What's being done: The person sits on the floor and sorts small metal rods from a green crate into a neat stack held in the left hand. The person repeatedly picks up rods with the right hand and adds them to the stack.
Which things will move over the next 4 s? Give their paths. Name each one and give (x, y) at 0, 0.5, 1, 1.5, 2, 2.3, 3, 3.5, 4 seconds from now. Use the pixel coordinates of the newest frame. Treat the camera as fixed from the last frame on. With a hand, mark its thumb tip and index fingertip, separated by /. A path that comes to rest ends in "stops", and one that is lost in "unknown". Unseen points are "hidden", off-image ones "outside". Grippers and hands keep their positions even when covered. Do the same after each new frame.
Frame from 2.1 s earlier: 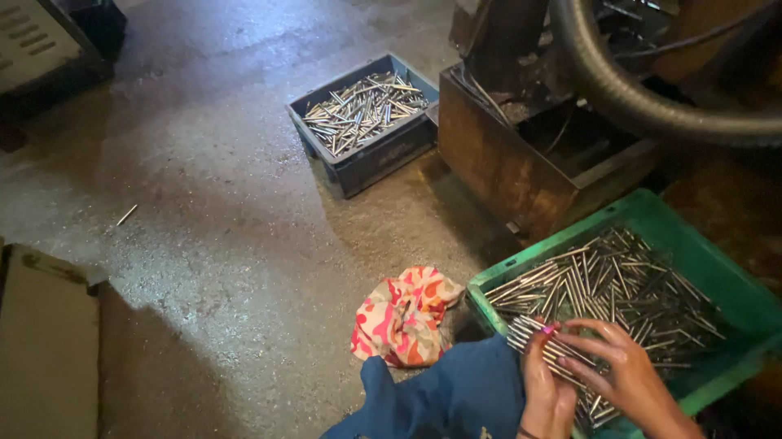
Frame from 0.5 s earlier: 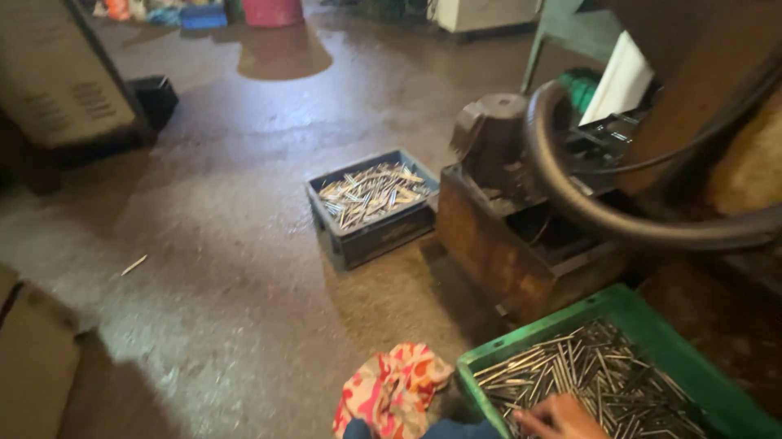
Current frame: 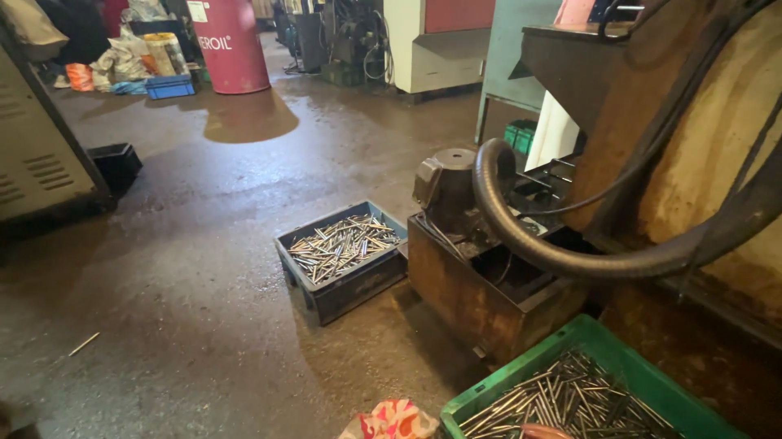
handful of metal rods: hidden hidden hidden hidden (537, 400) (544, 406) (534, 409) (564, 425) (560, 423)
left hand: (331, 361)/(332, 355) (342, 364)/(345, 357) (482, 431)/(488, 424) outside outside outside outside outside outside

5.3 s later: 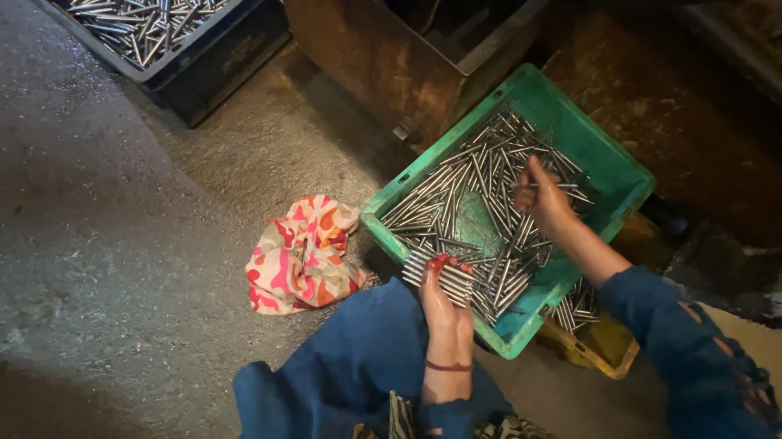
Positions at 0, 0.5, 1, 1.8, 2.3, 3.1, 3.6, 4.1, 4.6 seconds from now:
handful of metal rods: (534, 187) (549, 210) (552, 229) (534, 193) (524, 167) (511, 191) (527, 197) (540, 209) (532, 235)
right hand: (539, 158)/(527, 180) (541, 186)/(535, 201) (536, 244)/(541, 241) (521, 200)/(525, 200) (509, 156)/(516, 161) (501, 198)/(516, 199) (503, 207)/(525, 206) (527, 190)/(531, 195) (524, 252)/(532, 247)

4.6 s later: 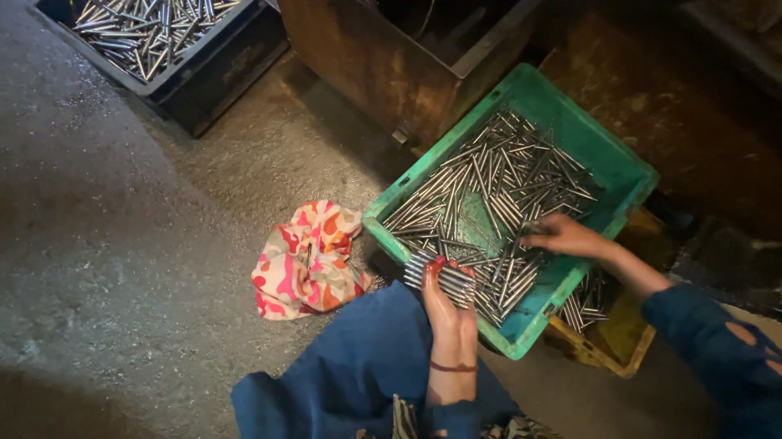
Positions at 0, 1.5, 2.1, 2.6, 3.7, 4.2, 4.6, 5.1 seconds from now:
handful of metal rods: (533, 232) (510, 156) (515, 151) (506, 155) (521, 182) (530, 158) (519, 177) (555, 140)
right hand: (525, 249)/(534, 244) (485, 169)/(506, 170) (493, 160)/(513, 160) (481, 169)/(509, 168) (498, 183)/(514, 183) (512, 166)/(517, 164) (520, 192)/(498, 184) (559, 117)/(552, 129)

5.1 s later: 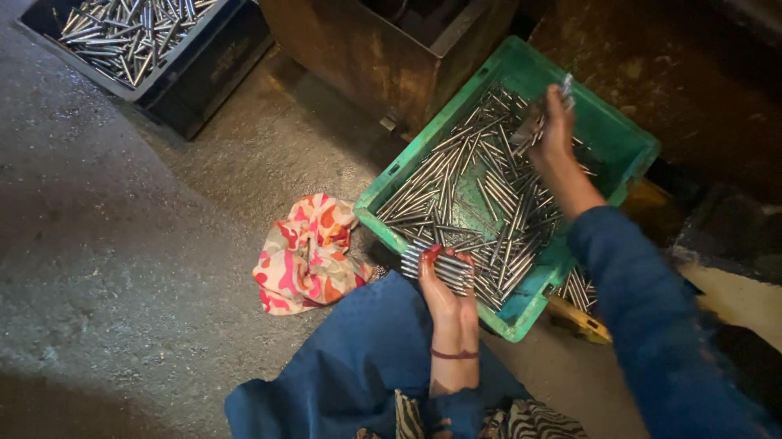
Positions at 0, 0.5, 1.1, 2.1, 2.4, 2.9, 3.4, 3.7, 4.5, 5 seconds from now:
stack of metal rods: (437, 267) (439, 267) (440, 268) (461, 268) (461, 269) (457, 262) (458, 260) (460, 258) (451, 251) (452, 252)
handful of metal rods: (545, 117) (508, 184) (493, 211) (491, 206) (436, 239) hidden hidden hidden hidden hidden
left hand: (428, 251)/(436, 250) (428, 251)/(436, 249) (432, 252)/(442, 252) (455, 247)/(463, 247) (427, 245)/(462, 237) (418, 243)/(461, 227) (428, 239)/(462, 227) (434, 241)/(460, 226) (449, 249)/(458, 233) (442, 250)/(456, 229)
right hand: (547, 93)/(541, 106) (495, 196)/(506, 200) (481, 232)/(510, 231) (496, 240)/(494, 226) (463, 251)/(434, 232) (477, 281)/(473, 274) (483, 277)/(477, 275) (486, 277)/(482, 273) (499, 267)/(491, 263) (505, 271)/(507, 265)

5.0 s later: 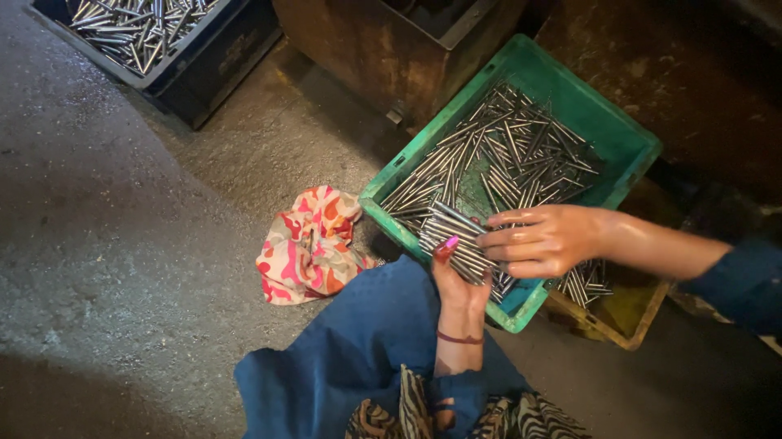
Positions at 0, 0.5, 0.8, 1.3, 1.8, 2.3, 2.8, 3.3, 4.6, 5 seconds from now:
stack of metal rods: (459, 243) (459, 244) (467, 243) (466, 239) (438, 246) (425, 253) (428, 253) (432, 250) stops
small handful of metal rods: hidden hidden hidden hidden hidden (514, 181) (511, 188) (509, 184) (509, 169) (539, 158)
left hand: (449, 241)/(462, 221) (449, 253)/(460, 211) (441, 248)/(457, 209) (441, 247)/(460, 213) (411, 257)/(425, 209) (388, 271)/(415, 213) (395, 270)/(418, 214) (398, 265)/(423, 214) (402, 258)/(425, 211) (402, 257)/(424, 210)
right hand: (512, 261)/(514, 255) (493, 246)/(468, 234) (529, 258)/(478, 234) (539, 247)/(476, 199) (517, 167)/(512, 158) (510, 192)/(506, 186) (499, 199)/(517, 192) (497, 201)/(509, 189) (497, 169)/(503, 178) (558, 130)/(541, 137)

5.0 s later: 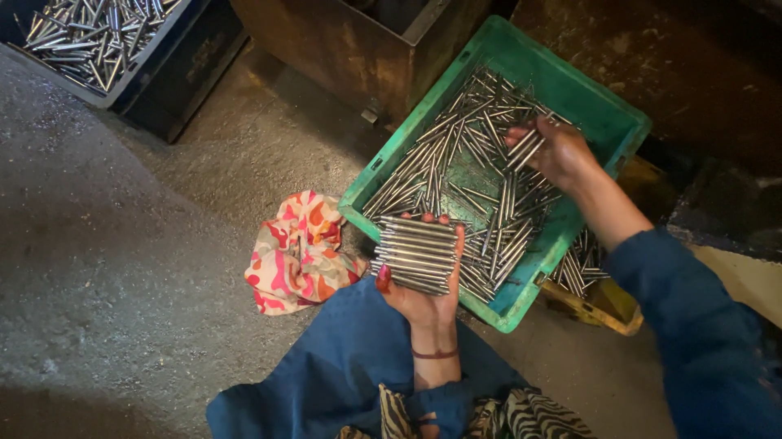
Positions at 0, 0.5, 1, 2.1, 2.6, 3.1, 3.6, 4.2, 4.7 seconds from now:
small handful of metal rods: (528, 146) (509, 175) (517, 161) (510, 165) (505, 196) (504, 224) (417, 163) (459, 170) (539, 114)
right hand: (546, 115)/(529, 123) (488, 191)/(489, 184) (518, 130)/(506, 143) (583, 138)/(511, 143) (507, 155)/(498, 165) (502, 235)/(506, 231) (401, 160)/(404, 167) (454, 186)/(464, 176) (540, 96)/(534, 109)

